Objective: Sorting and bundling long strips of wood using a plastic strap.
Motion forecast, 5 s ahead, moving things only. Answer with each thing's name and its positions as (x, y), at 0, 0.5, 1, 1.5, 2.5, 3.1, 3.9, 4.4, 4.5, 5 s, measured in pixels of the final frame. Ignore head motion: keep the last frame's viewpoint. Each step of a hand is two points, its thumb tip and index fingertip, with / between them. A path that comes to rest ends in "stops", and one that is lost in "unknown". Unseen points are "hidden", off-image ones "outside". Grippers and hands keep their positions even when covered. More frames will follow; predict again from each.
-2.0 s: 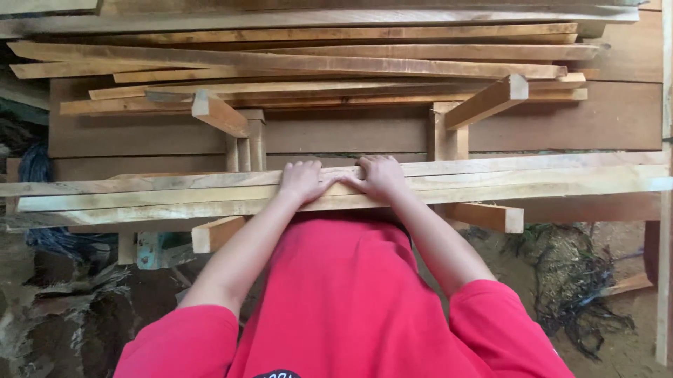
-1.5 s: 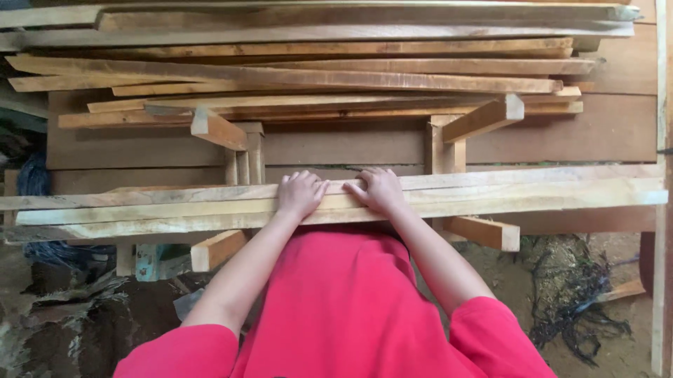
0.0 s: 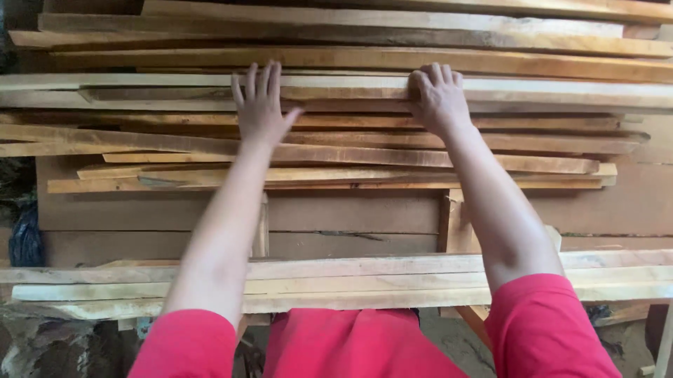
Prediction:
long pale wood strip: (342, 85) (347, 104) (341, 99) (339, 104) (335, 275) (327, 235) (333, 249) (332, 258) (332, 262) (341, 288)
left hand: (303, 109)/(277, 61) (279, 121)/(286, 89) (276, 99)/(277, 81) (287, 114)/(284, 100) (297, 287)/(299, 253) (305, 240)/(312, 218) (319, 235)/(307, 239) (317, 256)/(312, 244) (320, 260)/(314, 245) (330, 286)/(319, 273)
right hand: (406, 104)/(416, 76) (401, 113)/(402, 93) (421, 96)/(423, 93) (388, 106)/(396, 99) (394, 279)/(410, 251) (375, 246)/(379, 225) (360, 244)/(374, 245) (361, 264)/(368, 245) (362, 269)/(371, 249) (364, 293)/(378, 280)

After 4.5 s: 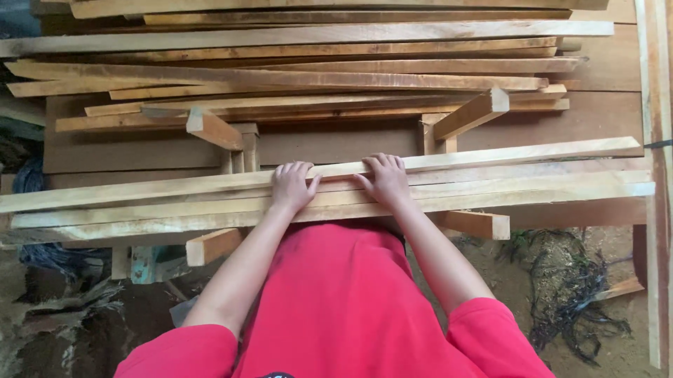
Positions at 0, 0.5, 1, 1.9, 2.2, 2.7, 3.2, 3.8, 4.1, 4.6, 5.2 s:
long pale wood strip: (328, 171) (338, 189) (338, 190) (338, 190) (340, 190) (342, 187) (342, 192) (350, 196) (354, 194) (344, 195) (337, 196)
left hand: (318, 178)/(311, 166) (328, 194)/(317, 189) (328, 211)/(322, 189) (324, 213)/(318, 192) (325, 215)/(318, 187) (328, 219)/(323, 186) (330, 218)/(324, 184) (326, 222)/(325, 184) stops
right hand: (357, 178)/(364, 160) (359, 195)/(371, 181) (362, 200)/(367, 182) (367, 199)/(369, 186) (355, 198)/(361, 184) (358, 220)/(359, 183) (354, 218)/(360, 181) (361, 220)/(360, 183) (362, 219)/(364, 182) (359, 220)/(361, 183) (344, 184)/(358, 176)

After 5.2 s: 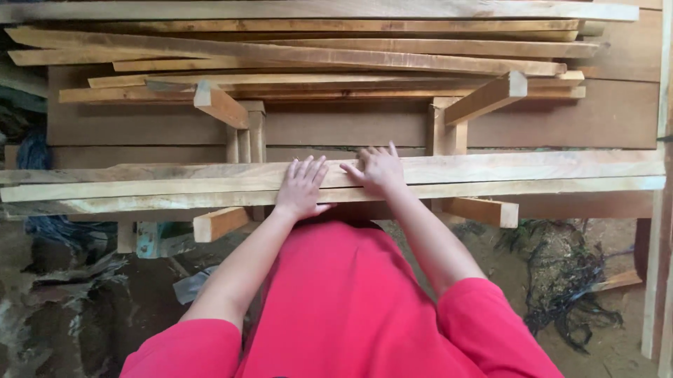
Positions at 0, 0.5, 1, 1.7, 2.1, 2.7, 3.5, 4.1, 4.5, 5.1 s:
long pale pinkish wood strip: (321, 9) (321, 9) outside outside (353, 46) (352, 117) (353, 135) (349, 145) (349, 151) (342, 152)
left hand: (327, 208)/(325, 166) (329, 183)/(322, 158) (281, 20)/outside (275, 29)/(267, 4) (300, 89)/(284, 95) (310, 139)/(309, 127) (322, 143)/(309, 146) (321, 160)/(313, 148) (332, 188)/(318, 151) (328, 189)/(319, 156)
right hand: (345, 167)/(359, 159) (338, 147)/(358, 154) (365, 14)/outside (389, 24)/(405, 2) (423, 93)/(430, 77) (391, 132)/(394, 120) (366, 144)/(379, 144) (364, 154)/(376, 141) (363, 158)/(374, 146) (365, 164)/(376, 150)

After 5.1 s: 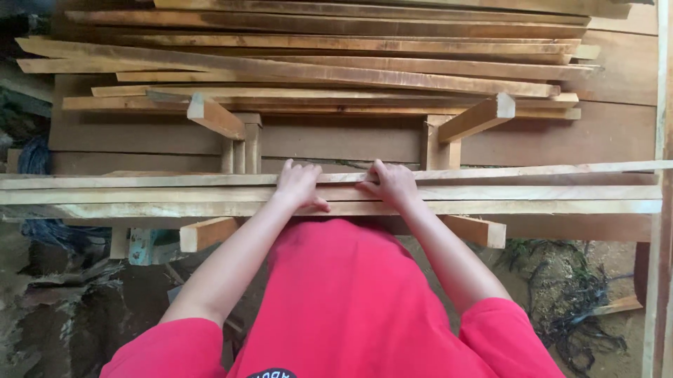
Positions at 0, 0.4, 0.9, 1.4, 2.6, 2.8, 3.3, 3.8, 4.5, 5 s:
left hand: (326, 209)/(318, 176) (328, 210)/(318, 179) (326, 209)/(321, 172) (327, 210)/(321, 172) (323, 207)/(318, 170) (322, 206)/(319, 171) (325, 207)/(317, 168) (321, 209)/(318, 171) (333, 215)/(327, 165) (334, 221)/(330, 167)
right hand: (363, 186)/(374, 173) (354, 188)/(359, 175) (357, 191)/(357, 174) (355, 186)/(356, 171) (350, 184)/(355, 170) (351, 185)/(357, 172) (341, 184)/(351, 166) (345, 186)/(349, 173) (337, 184)/(359, 181) (335, 173)/(349, 176)

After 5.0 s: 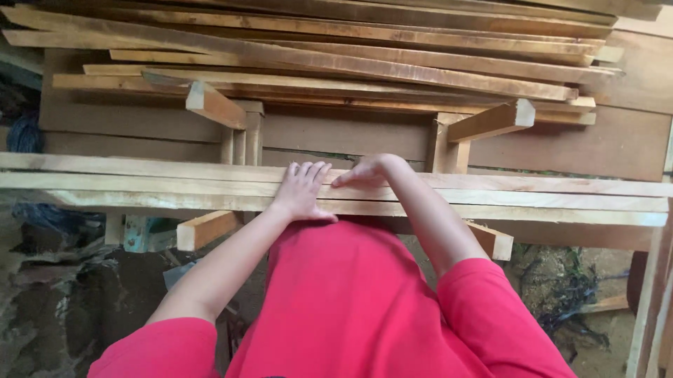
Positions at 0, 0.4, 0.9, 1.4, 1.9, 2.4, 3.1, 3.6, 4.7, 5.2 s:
long pale pinkish wood strip: (328, 176) (320, 182) (316, 178) (313, 178) (307, 177) (305, 177) (308, 173) (312, 171) (312, 165) (313, 171)
left hand: (332, 219)/(330, 164) (332, 219)/(330, 168) (328, 218)/(327, 166) (329, 216)/(328, 165) (330, 214)/(327, 164) (329, 216)/(328, 165) (327, 216)/(324, 162) (315, 213)/(323, 162) (311, 209)/(319, 156) (386, 182)/(373, 159)
right hand: (336, 172)/(350, 173) (333, 191)/(352, 184) (334, 190)/(353, 184) (335, 187)/(354, 181) (326, 181)/(352, 183) (330, 184)/(346, 169) (332, 197)/(342, 164) (339, 218)/(340, 163) (337, 214)/(340, 159) (405, 177)/(415, 157)

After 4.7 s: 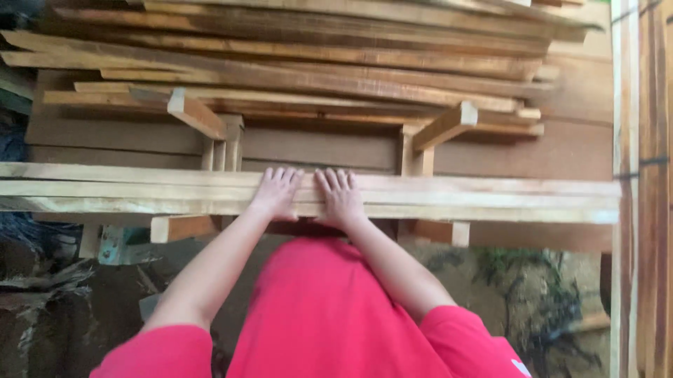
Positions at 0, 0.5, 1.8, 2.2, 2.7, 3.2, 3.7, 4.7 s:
long pale pinkish wood strip: (294, 180) (295, 185) (283, 187) (283, 187) (277, 192) (279, 194) stops
left hand: (292, 221)/(300, 170) (362, 192)/(350, 172) (380, 188)/(362, 179) (513, 187)/(488, 177) (493, 198)/(480, 190) (492, 198)/(479, 189) (495, 198)/(483, 187) (491, 198)/(479, 191)
right hand: (317, 223)/(319, 172) (378, 186)/(389, 170) (522, 184)/(538, 167) (577, 189)/(585, 186) (585, 194)/(589, 194) (595, 183)/(593, 183) (571, 199)/(564, 199) (570, 181)/(554, 199)

